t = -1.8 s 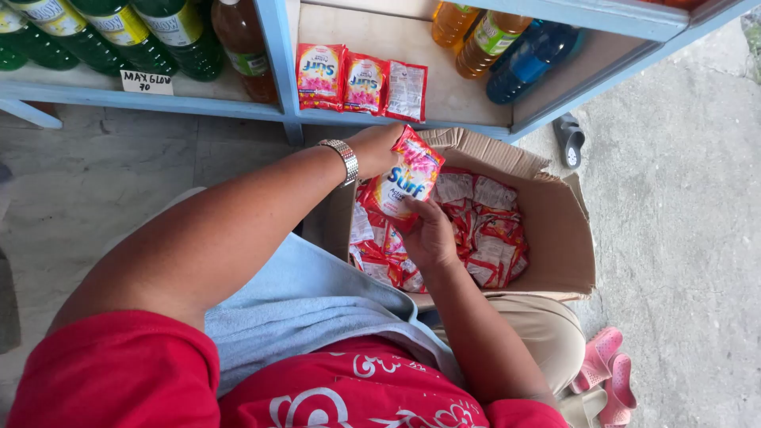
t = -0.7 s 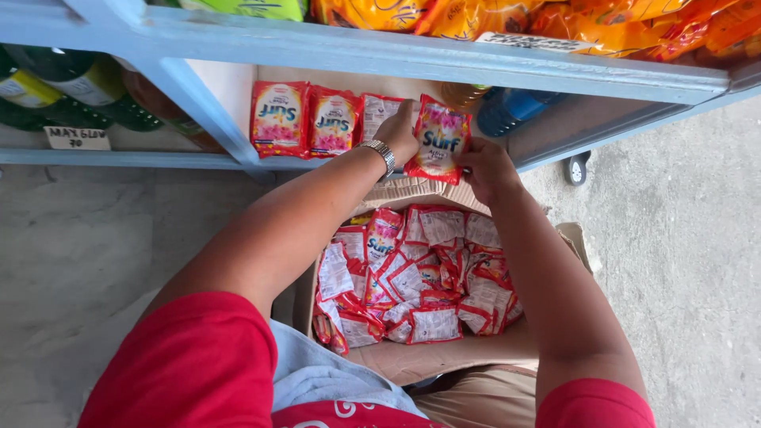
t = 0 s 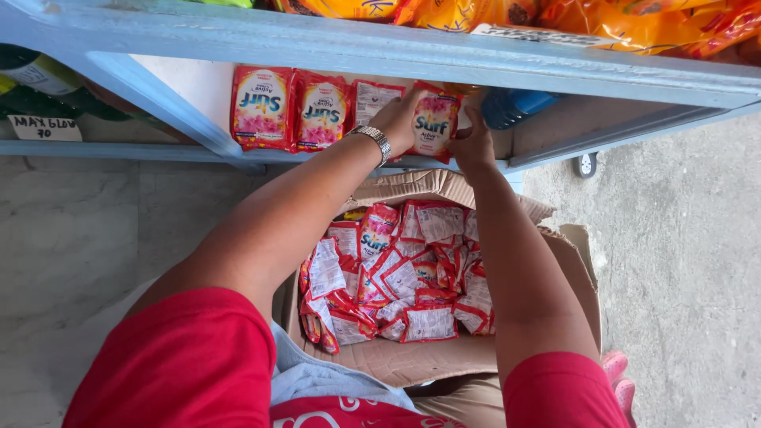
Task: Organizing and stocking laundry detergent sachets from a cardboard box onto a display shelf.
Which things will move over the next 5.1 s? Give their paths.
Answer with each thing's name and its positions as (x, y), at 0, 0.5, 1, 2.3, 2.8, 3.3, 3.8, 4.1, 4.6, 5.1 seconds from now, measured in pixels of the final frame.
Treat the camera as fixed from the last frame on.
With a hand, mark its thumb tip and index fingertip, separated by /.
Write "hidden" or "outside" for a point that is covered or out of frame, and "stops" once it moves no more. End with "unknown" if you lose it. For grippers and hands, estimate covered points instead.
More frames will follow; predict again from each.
red Surf detergent sachet bundle: (433, 122) (441, 130) (450, 156) stops
pink and yellow Surf sachet strip: hidden hidden hidden (484, 352) (505, 410) (476, 355) (461, 348) (443, 355) (440, 386) (414, 365)
left hand: (411, 124)/(423, 89) (424, 141)/(439, 115) (430, 159)/(442, 140) (446, 338)/(457, 302) (474, 412)/(501, 379) (480, 352)/(473, 316) outside outside outside (436, 386)/(431, 343)
right hand: (446, 146)/(461, 114) (456, 148)/(462, 115) (440, 220)/(439, 211) (586, 392)/(587, 385) outside outside/(481, 401) (464, 277)/(418, 264) (492, 261)/(478, 241) (493, 325)/(447, 282) (407, 407)/(384, 353)

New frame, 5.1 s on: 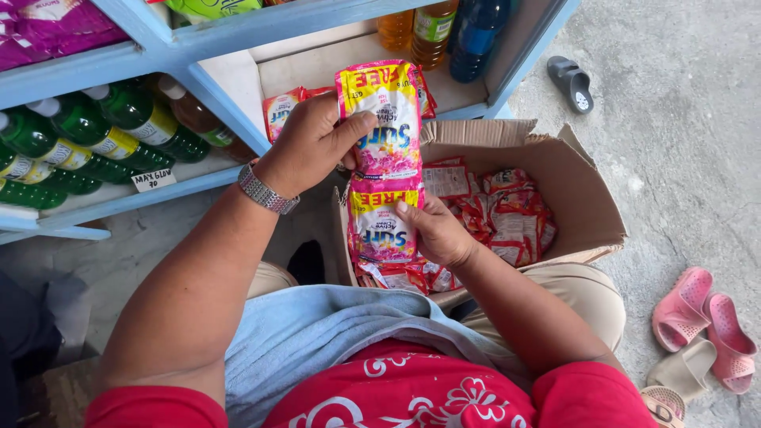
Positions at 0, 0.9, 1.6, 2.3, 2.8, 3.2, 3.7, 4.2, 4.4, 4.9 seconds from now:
pink and yellow Surf sachet strip: (383, 155) (415, 173) (394, 203) (391, 180) (403, 184) (394, 191) (341, 132) (311, 83) (305, 85) (288, 81)
left hand: (371, 117)/(375, 118) (402, 165)/(405, 135) (405, 199)/(412, 174) (393, 145)/(389, 119) (420, 174)/(402, 140) (411, 177)/(407, 143) (364, 135)/(363, 108) (329, 118)/(326, 87) (322, 117)/(323, 87) (320, 134)/(329, 115)
right hand: (400, 205)/(382, 189) (427, 188)/(442, 177) (404, 207)/(427, 154) (415, 192)/(411, 162) (421, 192)/(421, 170) (414, 194)/(415, 178) (382, 139)/(378, 123) (347, 110)/(345, 89) (348, 118)/(351, 83) (340, 111)/(340, 92)

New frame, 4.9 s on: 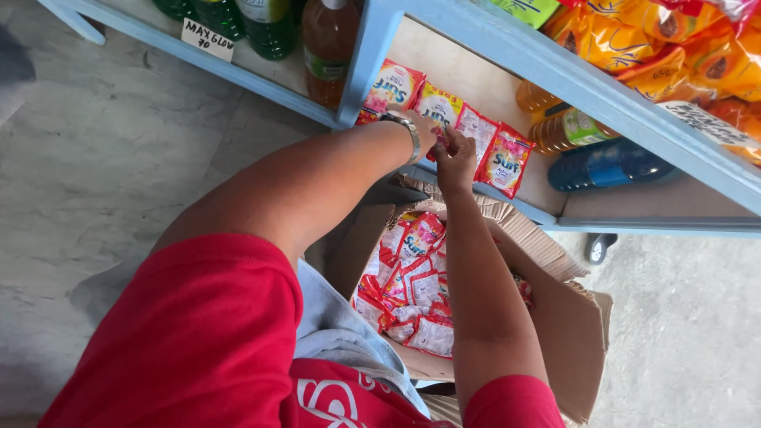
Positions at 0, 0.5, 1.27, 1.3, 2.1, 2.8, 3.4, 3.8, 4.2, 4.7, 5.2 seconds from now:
pink and yellow Surf sachet strip: (439, 114) (427, 131) stops
red Surf detergent sachet strip: hidden (460, 254) (460, 254) (460, 254) (460, 254) (468, 245) (503, 255) (485, 271) (494, 247) (475, 292) (503, 291)
left hand: (407, 159)/(426, 146) (410, 161)/(438, 154) (411, 192)/(427, 196) (409, 192)/(425, 197) (413, 195)/(425, 199) (423, 199)/(429, 201) (454, 228)/(511, 207) (500, 243)/(506, 234) (512, 223)/(511, 211) (509, 238)/(502, 234) (510, 250)/(515, 236)
right hand: (434, 144)/(447, 127) (493, 237)/(496, 235) (491, 281)/(500, 281) (495, 286)/(506, 286) (469, 277)/(470, 276) (470, 252)/(469, 254) (545, 261)/(526, 245) (554, 280)/(526, 261) (495, 257)/(492, 256) (564, 288)/(551, 263) (534, 294)/(556, 267)

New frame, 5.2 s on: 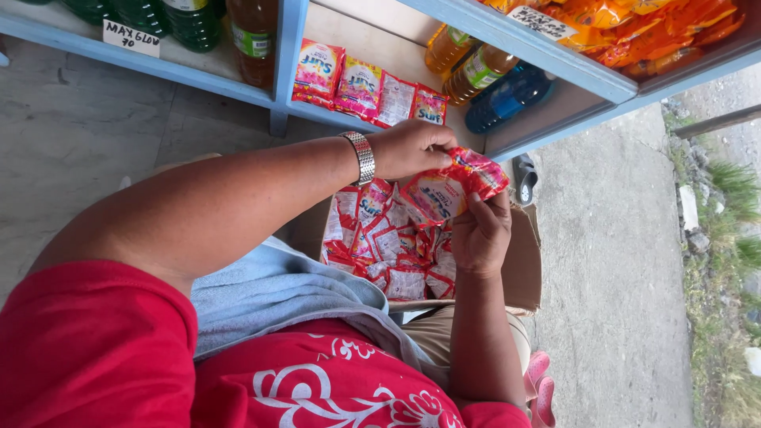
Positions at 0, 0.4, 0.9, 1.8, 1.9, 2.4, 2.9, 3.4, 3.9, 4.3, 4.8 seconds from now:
red Surf detergent sachet strip: (449, 190) (436, 191) (432, 186) (432, 196) (433, 200) (459, 191) (456, 166) (455, 152) (454, 167) (453, 196) (436, 201)
left hand: (449, 168)/(450, 158) (446, 160)/(443, 152) (436, 155)/(455, 140) (441, 161)/(441, 159) (445, 172)/(449, 161) (453, 196)/(453, 177) (453, 159)/(470, 144) (451, 141)/(461, 128) (435, 155)/(454, 141) (432, 188)/(441, 176) (423, 186)/(427, 170)
right hand: (475, 196)/(485, 170) (470, 197)/(483, 188) (476, 196)/(487, 179) (480, 189)/(485, 186) (484, 189)/(490, 186) (505, 189)/(504, 181) (448, 202)/(468, 163) (437, 204)/(445, 192) (459, 204)/(403, 193) (462, 209)/(441, 181) (417, 205)/(425, 188)

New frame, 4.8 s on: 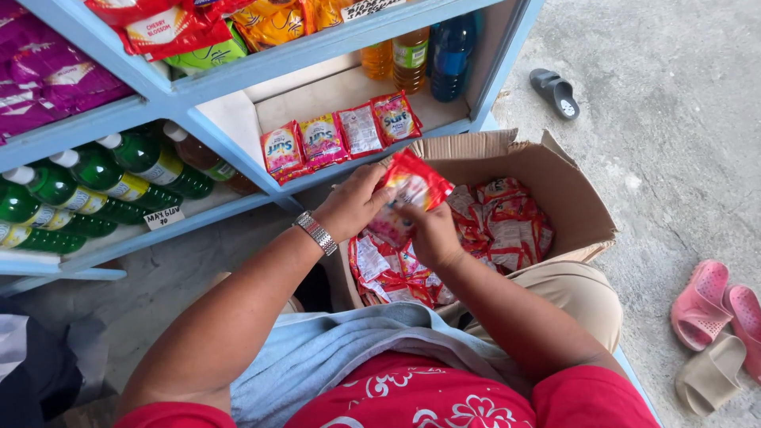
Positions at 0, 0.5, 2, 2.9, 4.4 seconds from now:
red Surf detergent sachet strip: (408, 194) (420, 199) (403, 184) (418, 186) (400, 216)
right hand: (398, 206)/(399, 187) (428, 196)/(426, 191) (416, 202)/(405, 194) (418, 199)/(423, 171) (422, 186)/(408, 181)

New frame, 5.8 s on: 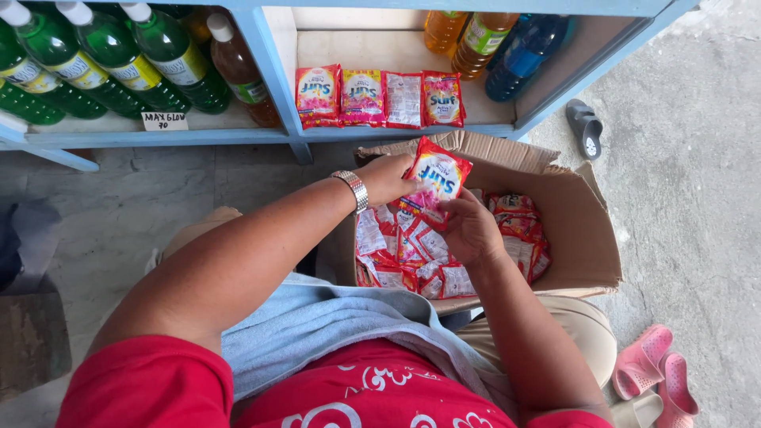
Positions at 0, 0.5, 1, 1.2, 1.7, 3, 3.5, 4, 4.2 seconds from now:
red Surf detergent sachet strip: (434, 181) (433, 182) (428, 181) (429, 179) (425, 182) (408, 115) (400, 112) (405, 122) (405, 122)
left hand: (425, 188)/(409, 180) (418, 194)/(407, 178) (405, 192)/(406, 173) (403, 191)/(407, 176) (402, 197)/(403, 182) (379, 126)/(389, 93) (380, 130)/(393, 124) (393, 121)/(387, 126) (395, 139)/(408, 132)
right hand: (445, 200)/(441, 181) (440, 209)/(440, 182) (437, 211)/(436, 183) (437, 209)/(434, 190) (433, 209)/(430, 198) (425, 146)/(423, 132) (415, 144)/(420, 128) (448, 210)/(442, 195) (426, 252)/(409, 240)

